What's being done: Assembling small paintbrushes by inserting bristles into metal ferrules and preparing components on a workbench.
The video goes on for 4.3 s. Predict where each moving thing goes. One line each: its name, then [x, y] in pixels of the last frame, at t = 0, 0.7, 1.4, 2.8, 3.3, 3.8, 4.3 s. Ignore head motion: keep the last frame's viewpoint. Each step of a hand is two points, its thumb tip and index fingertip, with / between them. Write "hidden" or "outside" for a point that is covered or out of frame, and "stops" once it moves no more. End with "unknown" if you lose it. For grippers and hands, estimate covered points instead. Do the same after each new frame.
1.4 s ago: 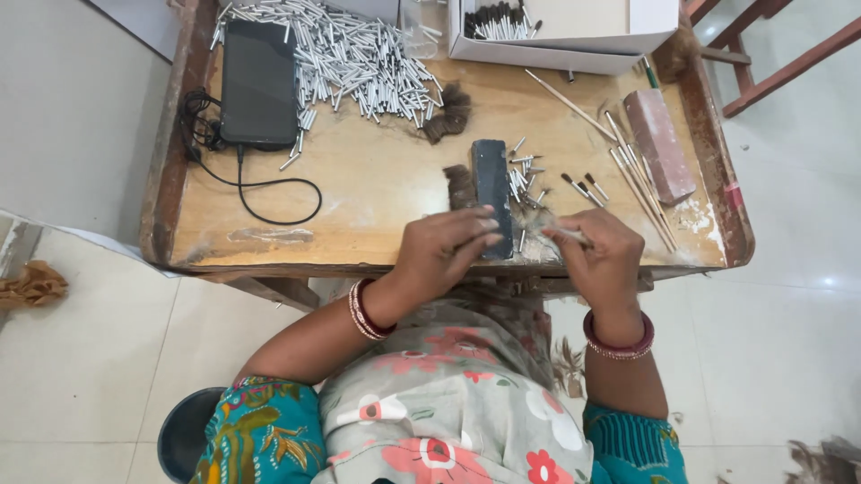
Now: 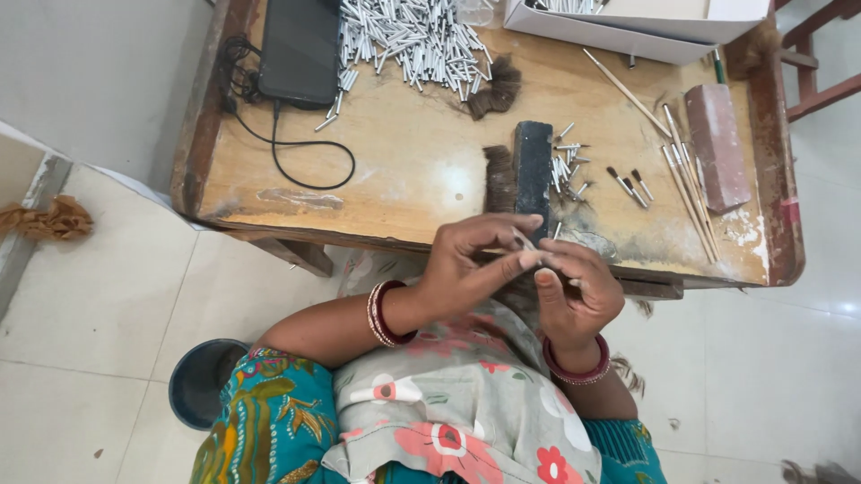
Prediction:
thin pale pushing stick: [565, 274] [572, 322] [569, 133] [545, 249] [577, 295] [569, 335] [618, 176]
metal ferrule with bristles: [523, 241] [535, 250] hidden [623, 178] stops
metal ferrule with bristles: hidden hidden hidden [500, 208] [530, 257] [538, 249] hidden
left hand: [520, 247]/[516, 244] [535, 266]/[537, 264] [494, 184]/[492, 162] [504, 217]/[501, 220] [524, 253]/[529, 252] [536, 266]/[530, 271] [497, 185]/[492, 156]
right hand: [538, 267]/[548, 253] [540, 280]/[547, 271] [576, 152]/[583, 146] [546, 250]/[558, 241] [546, 276]/[554, 266] [539, 286]/[549, 282] [615, 185]/[622, 178]

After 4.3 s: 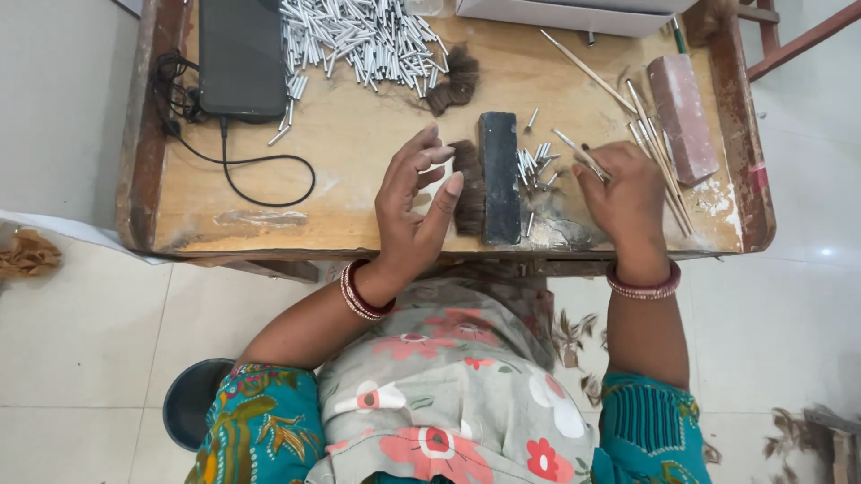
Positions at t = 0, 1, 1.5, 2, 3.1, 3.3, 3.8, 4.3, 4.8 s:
thin pale pushing stick: [583, 156] [522, 242] [514, 240] [511, 241] [551, 286] [547, 317] [594, 185] [604, 188] [547, 289]
metal ferrule with bristles: hidden hidden [463, 198] [459, 202] [496, 250] [502, 240] [536, 211] [572, 180] [572, 180]
left hand: [457, 180]/[448, 150] [465, 201]/[468, 197] [465, 206]/[466, 204] [460, 205]/[462, 205] [488, 245]/[495, 248] [503, 260]/[510, 256] [462, 185]/[453, 158] [479, 193]/[478, 179] [507, 239]/[513, 244]
right hand: [581, 165]/[586, 157] [523, 248]/[528, 229] [516, 242]/[524, 234] [514, 244]/[524, 235] [516, 273]/[527, 263] [514, 276]/[523, 270] [583, 192]/[586, 183] [570, 185]/[582, 183] [515, 246]/[529, 247]

